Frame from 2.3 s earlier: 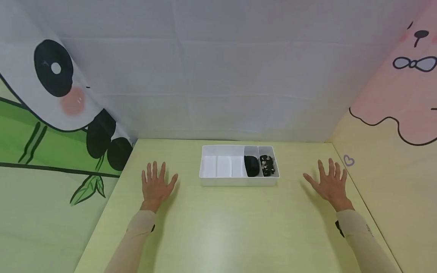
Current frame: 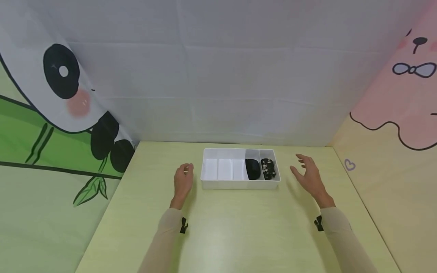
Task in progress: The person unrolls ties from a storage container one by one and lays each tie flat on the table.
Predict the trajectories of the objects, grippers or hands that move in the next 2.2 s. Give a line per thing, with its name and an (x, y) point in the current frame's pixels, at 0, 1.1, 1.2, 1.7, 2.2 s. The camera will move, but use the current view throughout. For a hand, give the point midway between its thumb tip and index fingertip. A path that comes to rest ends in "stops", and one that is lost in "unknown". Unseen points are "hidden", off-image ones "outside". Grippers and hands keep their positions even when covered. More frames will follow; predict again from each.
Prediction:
left hand: (185, 164) (191, 168) (192, 169) (196, 169) (197, 170)
right hand: (287, 161) (272, 162) (271, 162) (267, 163) (263, 165)

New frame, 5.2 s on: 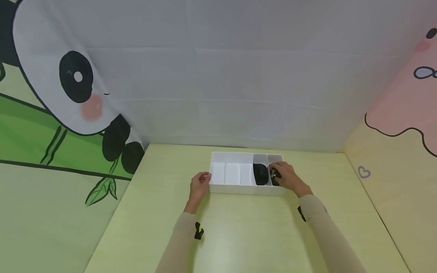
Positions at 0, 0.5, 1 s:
black floral tie: (275, 175) (283, 179) (284, 171)
right hand: (265, 173) (273, 175) (274, 170)

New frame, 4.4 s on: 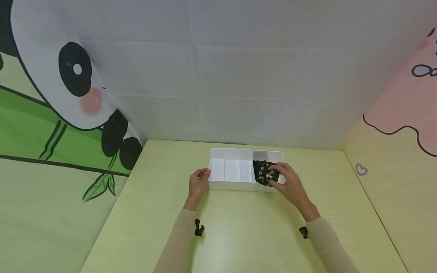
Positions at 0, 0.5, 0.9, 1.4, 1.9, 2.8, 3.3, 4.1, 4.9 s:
black floral tie: (268, 174) (265, 173) (263, 168) (258, 170) (253, 173) (240, 177) (233, 182) (220, 186) (206, 188)
left hand: (204, 170) (206, 168) (208, 164) (207, 166) (206, 169) (202, 175) (199, 179) (197, 185) (191, 191)
right hand: (263, 176) (260, 174) (258, 171) (253, 173) (247, 176) (235, 179) (227, 183) (213, 187) (198, 189)

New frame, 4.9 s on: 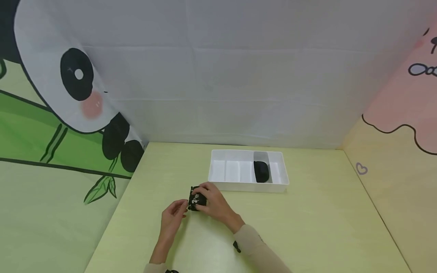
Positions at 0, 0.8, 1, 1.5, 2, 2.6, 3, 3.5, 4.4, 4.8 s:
black floral tie: (197, 199) (188, 201) (186, 202) (182, 201) (177, 201) (178, 203) (178, 204) (180, 204) (183, 204) (185, 204)
left hand: (182, 201) (176, 203) (174, 204) (174, 204) (172, 204) (168, 202) (166, 201) (167, 202) (171, 207) (171, 207)
right hand: (188, 200) (179, 200) (177, 201) (172, 203) (169, 200) (172, 203) (170, 203) (174, 201) (182, 200) (184, 199)

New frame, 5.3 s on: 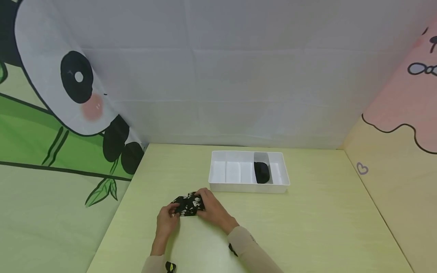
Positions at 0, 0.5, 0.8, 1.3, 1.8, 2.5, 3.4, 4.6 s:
black floral tie: (189, 205) (192, 205) (194, 204) (196, 204) (198, 204) (201, 205) (205, 205) (211, 203)
left hand: (173, 209) (176, 203) (179, 203) (182, 200) (181, 203) stops
right hand: (191, 202) (195, 202) (197, 202) (200, 202) (202, 200) (209, 200) (217, 201) (226, 200)

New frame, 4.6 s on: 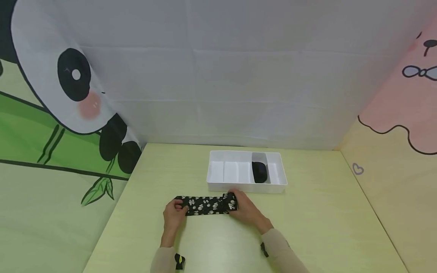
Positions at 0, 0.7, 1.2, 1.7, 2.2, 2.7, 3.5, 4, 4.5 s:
black floral tie: (207, 205) (210, 205) (212, 205) (214, 205) (216, 205) (219, 205) (224, 205) stops
right hand: (223, 202) (229, 201) (230, 201) (234, 202) (240, 202) (244, 203) (255, 204) (259, 203) (263, 204)

